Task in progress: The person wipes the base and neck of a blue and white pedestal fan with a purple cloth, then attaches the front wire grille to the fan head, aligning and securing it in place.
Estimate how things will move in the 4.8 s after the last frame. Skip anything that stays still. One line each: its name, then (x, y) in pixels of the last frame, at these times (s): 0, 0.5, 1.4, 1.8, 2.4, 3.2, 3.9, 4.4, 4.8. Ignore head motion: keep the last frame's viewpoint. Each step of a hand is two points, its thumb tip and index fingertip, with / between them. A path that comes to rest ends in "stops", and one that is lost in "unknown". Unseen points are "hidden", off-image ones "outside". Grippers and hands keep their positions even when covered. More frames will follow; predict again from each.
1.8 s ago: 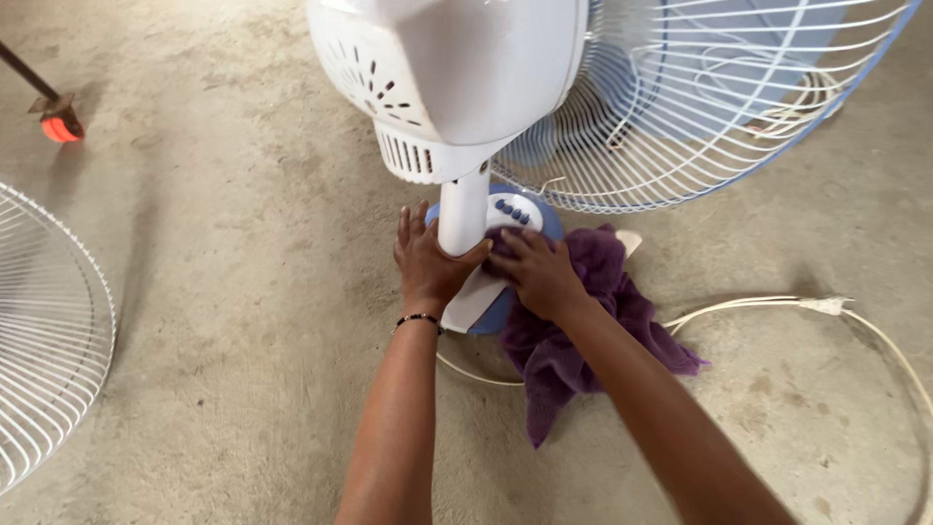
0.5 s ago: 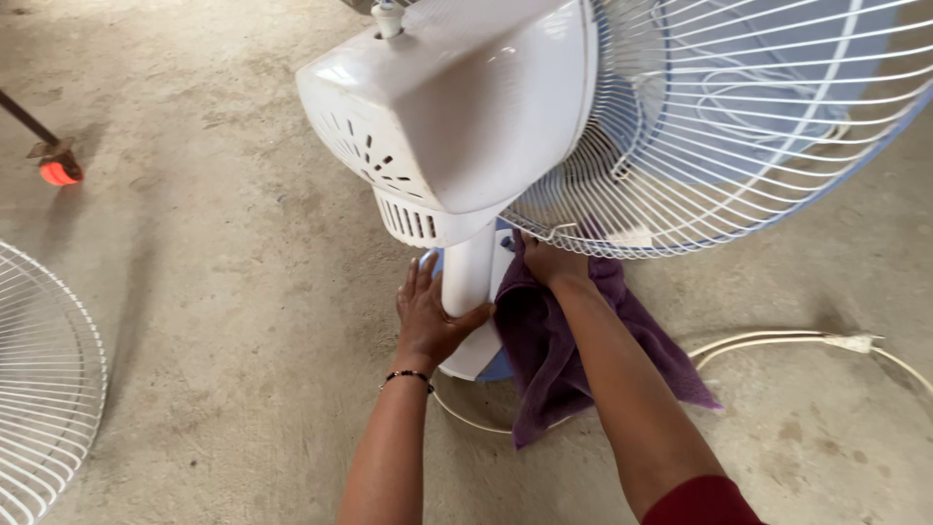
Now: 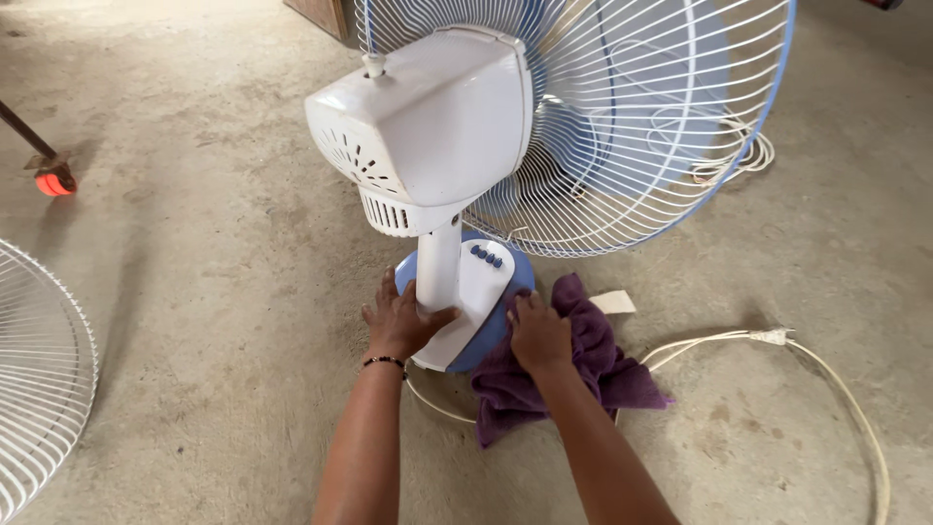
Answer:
blue and white fan: (503, 160) (484, 141) (492, 154) (504, 106) (495, 160) (503, 108) (525, 117) (509, 134) (505, 135)
purple cloth: (569, 365) (538, 392) (468, 330) (413, 318) (499, 329) (458, 277) (458, 274) (660, 187) (650, 190)
left hand: (458, 315)/(418, 275) (404, 348)/(405, 292) (313, 128)/(338, 127) (318, 135)/(354, 109) (383, 117)/(314, 82) (415, 188)/(287, 73) (421, 178)/(296, 64) (519, 146)/outside (502, 167)/(430, 68)
right hand: (510, 313)/(519, 299) (443, 412)/(429, 406) (443, 308)/(416, 275) (328, 186)/(294, 131) (514, 243)/(532, 205) (384, 153)/(374, 124) (395, 158)/(404, 109) outside (602, 64)/outside

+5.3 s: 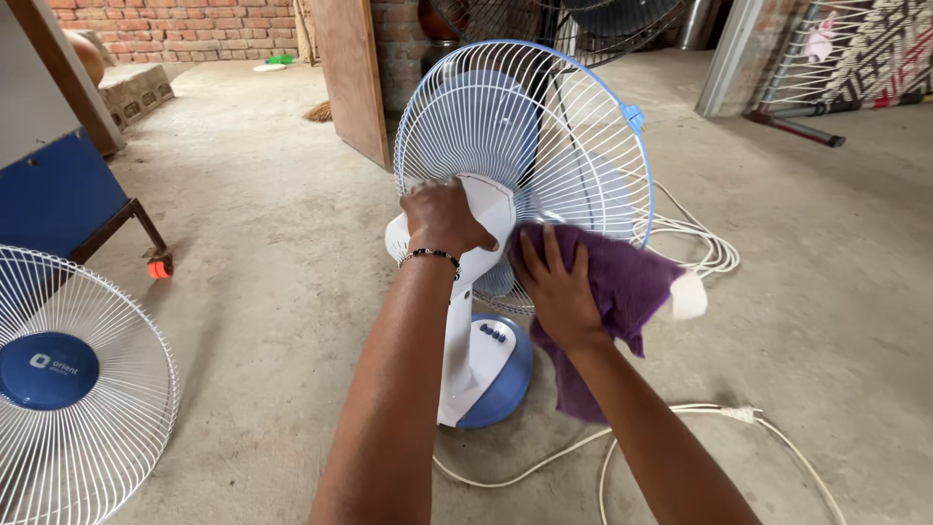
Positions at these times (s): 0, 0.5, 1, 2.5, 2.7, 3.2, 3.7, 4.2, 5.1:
blue and white fan: (503, 226) (496, 222) (500, 224) (499, 232) (500, 234) (508, 235) (505, 234) (505, 237) (487, 257)
purple cloth: (609, 299) (556, 271) (578, 295) (560, 320) (569, 337) (623, 414) stops
left hand: (495, 253)/(446, 189) (488, 247)/(446, 198) (493, 250)/(450, 204) (490, 255)/(446, 210) (492, 256)/(446, 205) (486, 258)/(451, 198) (470, 253)/(446, 181) (474, 254)/(464, 192) (435, 225)/(365, 214)
right hand: (535, 290)/(517, 254) (605, 189)/(623, 133) (528, 265)/(519, 236) (529, 268)/(521, 248) (528, 293)/(520, 274) (612, 364)/(603, 347) (649, 364)/(643, 338) (658, 236)/(626, 250) (573, 325)/(561, 323)

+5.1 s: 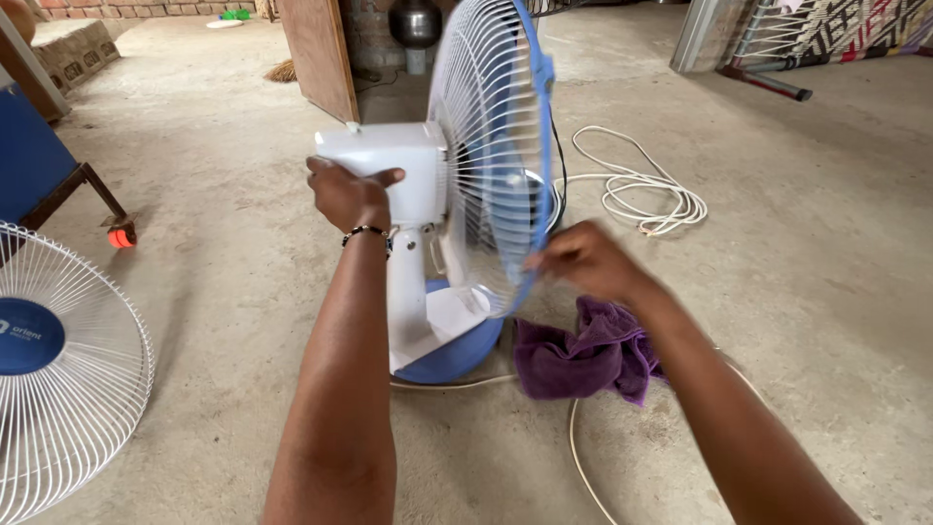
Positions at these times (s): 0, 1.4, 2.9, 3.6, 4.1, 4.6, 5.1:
blue and white fan: (452, 204) (422, 199) (423, 220) (464, 207) (473, 202) stops
left hand: (399, 173)/(325, 164) (463, 23)/(399, 33) (400, 128)/(409, 55) (367, 80)/(326, 29) (336, 185)/(282, 185) (315, 170)/(274, 225) (328, 195)/(304, 220)
right hand: (535, 267)/(523, 266) (496, 170)/(515, 158) (497, 201)/(476, 216) (600, 243)/(561, 237) (648, 165)/(602, 178) (665, 177)/(620, 192) (577, 284)/(579, 301)

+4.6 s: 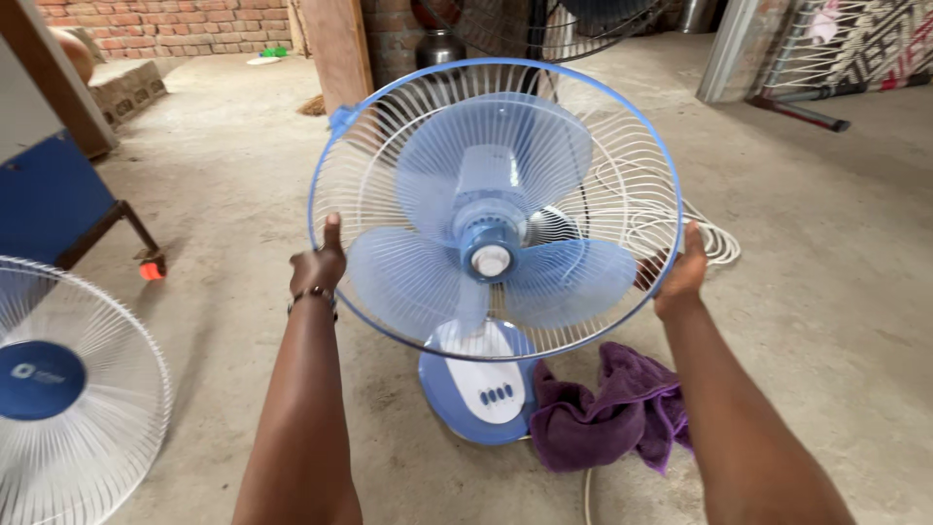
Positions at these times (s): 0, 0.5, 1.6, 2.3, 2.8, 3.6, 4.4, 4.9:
white wire front grille with blue badge: (44, 384) (44, 384) outside outside outside (73, 493) (387, 418) (501, 337)
left hand: (336, 215)/(295, 267) (348, 240)/(324, 262) (97, 339)/(11, 332) outside outside (84, 267)/(29, 314) (323, 204)/(301, 234) (341, 82)/(342, 138)
right hand: (697, 225)/(648, 239) (603, 331)/(604, 350) (193, 334)/(210, 318) (150, 370)/(153, 325) (162, 359)/(169, 316) (191, 284)/(219, 236) (512, 224)/(493, 231) (656, 174)/(639, 196)

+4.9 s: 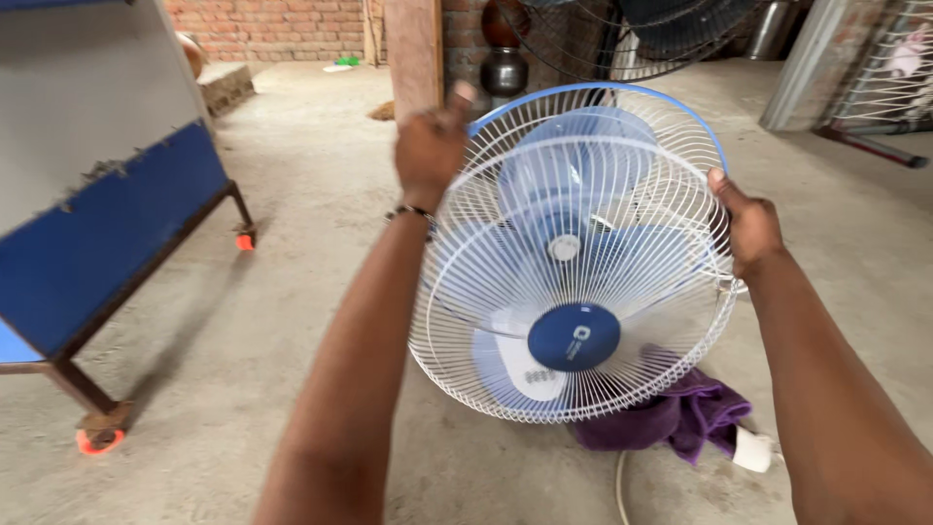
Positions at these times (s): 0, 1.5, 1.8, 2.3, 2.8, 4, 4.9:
white wire front grille with blue badge: (571, 299) (594, 248) (588, 242) (588, 244) (588, 244) (579, 245) (573, 238)
left hand: (473, 87)/(460, 130) (464, 118)/(468, 145) (462, 117)/(465, 145) (457, 118)/(463, 147) (457, 119)/(463, 150) (458, 124)/(461, 135) (490, 123)/(482, 122)
right hand: (717, 175)/(699, 195) (783, 182)/(751, 187) (773, 181)/(737, 183) (773, 184)/(737, 188) (775, 191)/(743, 192) (759, 215)/(744, 218) (739, 209)/(727, 242)

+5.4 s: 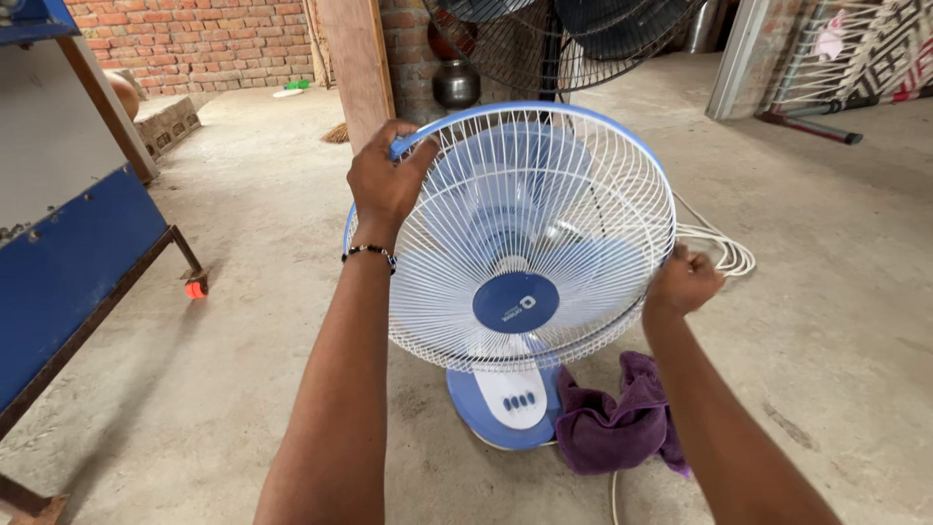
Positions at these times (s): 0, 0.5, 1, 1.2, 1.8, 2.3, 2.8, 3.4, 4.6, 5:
blue and white fan: (513, 260) (498, 261) (475, 259) (486, 259) (515, 263) (534, 263) (531, 263) (521, 266) stops
white wire front grille with blue badge: (519, 265) (496, 264) (473, 263) (485, 263) (505, 267) (517, 264) stops
left hand: (430, 144)/(421, 142) (378, 147)/(372, 143) (336, 157)/(336, 155) (356, 148)/(353, 137) (560, 110)/(553, 111) (589, 124)/(595, 116) (586, 122)/(590, 109) (576, 110)/(578, 107) (411, 382)/(438, 369) (454, 386)/(486, 363)
right hand: (682, 244)/(680, 268) (655, 220)/(630, 214) (640, 198)/(612, 204) (647, 197)/(616, 204) (656, 204)/(637, 210) (676, 212)/(656, 212) (651, 303)/(627, 291) (639, 319)/(618, 292) (639, 349)/(616, 339) (636, 354)/(616, 353)

